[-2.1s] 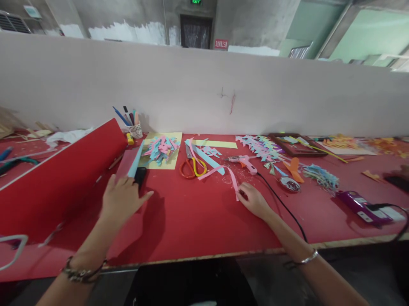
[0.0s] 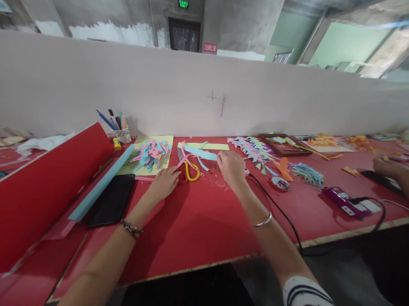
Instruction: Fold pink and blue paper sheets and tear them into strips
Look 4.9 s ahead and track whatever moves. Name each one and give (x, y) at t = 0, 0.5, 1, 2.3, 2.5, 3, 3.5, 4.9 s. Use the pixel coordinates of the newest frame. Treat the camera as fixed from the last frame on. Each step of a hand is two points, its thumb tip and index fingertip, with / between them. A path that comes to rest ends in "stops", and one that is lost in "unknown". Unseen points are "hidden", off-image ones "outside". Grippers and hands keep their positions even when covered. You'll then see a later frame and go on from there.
pink paper strip: (176, 167) (166, 175) stops
blue paper strip: (201, 153) (192, 180) (198, 218) (193, 216) (192, 215) (191, 214) (191, 214) (200, 205)
left hand: (175, 178)/(181, 173) (191, 208)/(205, 206) (193, 221)/(194, 222) (177, 226)/(176, 230) (175, 226)/(172, 233) (174, 225)/(168, 231) (173, 226)/(169, 228) (175, 218)/(174, 222)
right hand: (219, 156)/(218, 159) (216, 206)/(210, 207) (209, 228)/(204, 223) (189, 226)/(192, 228) (188, 223)/(191, 225) (188, 221)/(193, 222) (188, 220)/(192, 220) (192, 213)/(188, 209)

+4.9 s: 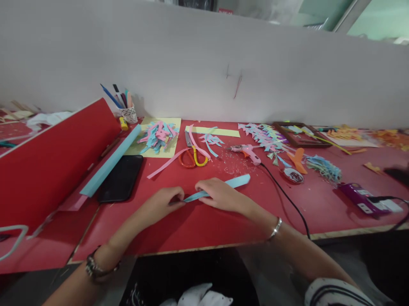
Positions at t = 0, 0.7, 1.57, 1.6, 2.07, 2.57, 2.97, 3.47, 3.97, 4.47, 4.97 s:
blue paper strip: (211, 191) (223, 175) (223, 179) (223, 179) (222, 179) (223, 180) (222, 179) (221, 181) (223, 184) (222, 181) (223, 180)
left hand: (183, 202)/(181, 204) (197, 182)/(196, 188) (193, 183)/(192, 190) (193, 184)/(192, 191) (162, 166)/(161, 164) (136, 166)/(123, 153) (187, 170)/(189, 164) (199, 187)/(195, 189) (199, 189)/(191, 192) (197, 189)/(198, 186) (197, 186)/(196, 188)
right hand: (200, 198)/(195, 194) (210, 178)/(210, 182) (204, 184)/(208, 186) (205, 184)/(208, 186) (206, 183)/(209, 186) (206, 183)/(209, 187) (204, 185)/(206, 186) (202, 185)/(205, 188) (202, 189)/(203, 191) (204, 185)/(206, 186) (204, 183)/(207, 185)

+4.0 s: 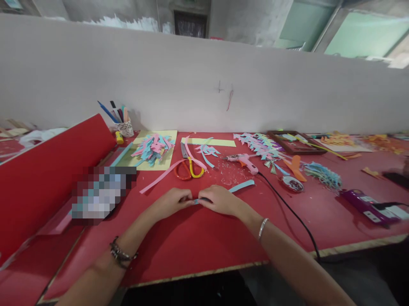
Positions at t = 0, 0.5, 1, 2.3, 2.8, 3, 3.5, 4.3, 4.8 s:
blue paper strip: (220, 196) (220, 192) (220, 191) (221, 190) (219, 193) (218, 194) (209, 193) (201, 197) (194, 198)
left hand: (195, 202)/(187, 206) (193, 202)/(194, 198) (193, 199)/(192, 201) (191, 191)/(189, 200) (194, 202)/(192, 204) (195, 202)/(192, 207) (185, 197)/(181, 202) (191, 199)/(185, 203) (193, 199)/(189, 203)
right hand: (198, 202)/(200, 204) (201, 197)/(203, 198) (201, 195)/(204, 197) (201, 192)/(203, 195) (196, 201)/(199, 201) (195, 201)/(197, 202) (203, 197)/(203, 199) (200, 200)/(201, 201) (197, 201)/(199, 202)

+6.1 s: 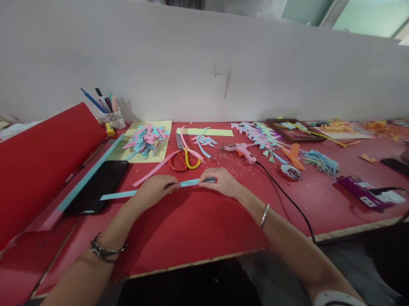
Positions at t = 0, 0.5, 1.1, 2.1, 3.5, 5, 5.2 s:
blue paper strip: (161, 189) (161, 186) (149, 197) (142, 201) (144, 198) (164, 193) (164, 193)
left hand: (178, 184)/(174, 192) (177, 181)/(173, 190) (188, 184)/(184, 189) (188, 184)/(183, 194) (187, 186)/(179, 197) (189, 185)/(182, 194) (188, 184)/(181, 193)
right hand: (198, 185)/(199, 187) (204, 172)/(207, 176) (195, 182)/(195, 177) (192, 180)/(191, 184) (195, 178)/(202, 192) (196, 175)/(200, 194) (197, 174)/(203, 194)

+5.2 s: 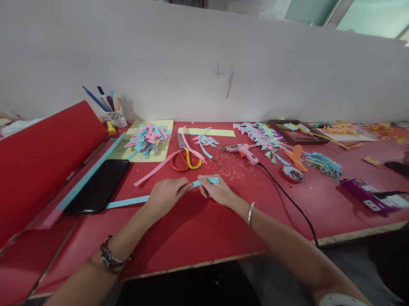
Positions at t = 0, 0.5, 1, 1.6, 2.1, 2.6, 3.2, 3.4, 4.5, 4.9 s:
blue paper strip: (165, 193) (164, 191) (175, 179) (183, 192) (179, 197) (174, 195) (158, 200) (155, 196) (194, 181) (204, 175)
left hand: (189, 184)/(182, 194) (188, 183)/(182, 191) (179, 178)/(175, 186) (187, 188)/(181, 195) (188, 192)/(186, 198) (184, 190)/(179, 198) (186, 189)/(184, 194) (182, 184)/(180, 190) (190, 184)/(183, 196) (189, 186)/(183, 198)
right hand: (198, 175)/(204, 195) (205, 168)/(211, 192) (221, 155)/(221, 175) (193, 186)/(196, 186) (192, 194)/(197, 194) (208, 184)/(215, 188) (207, 179)/(211, 184) (215, 164)/(220, 172) (223, 152)/(230, 172) (240, 144)/(238, 161)

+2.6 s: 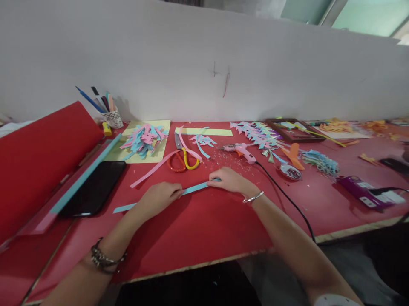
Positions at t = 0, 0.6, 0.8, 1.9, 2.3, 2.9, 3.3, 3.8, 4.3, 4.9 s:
blue paper strip: (171, 196) (155, 201) (152, 198) (191, 181) (201, 175) (210, 178) (203, 178) (198, 175) (194, 190) (197, 180)
left hand: (181, 190)/(177, 199) (183, 190)/(182, 195) (179, 185)/(177, 190) (187, 184)/(180, 197) (186, 187)/(180, 199) (191, 190)/(186, 201) (187, 190)/(181, 201) (182, 186)/(176, 196) (200, 195)/(193, 201) (199, 189)/(193, 199)
right hand: (206, 184)/(213, 188) (204, 179)/(209, 184) (213, 164)/(218, 171) (220, 152)/(227, 172) (237, 144)/(235, 160) (191, 183)/(201, 195) (209, 162)/(221, 180) (249, 137)/(242, 159) (190, 177)/(199, 193) (197, 174)/(204, 189)

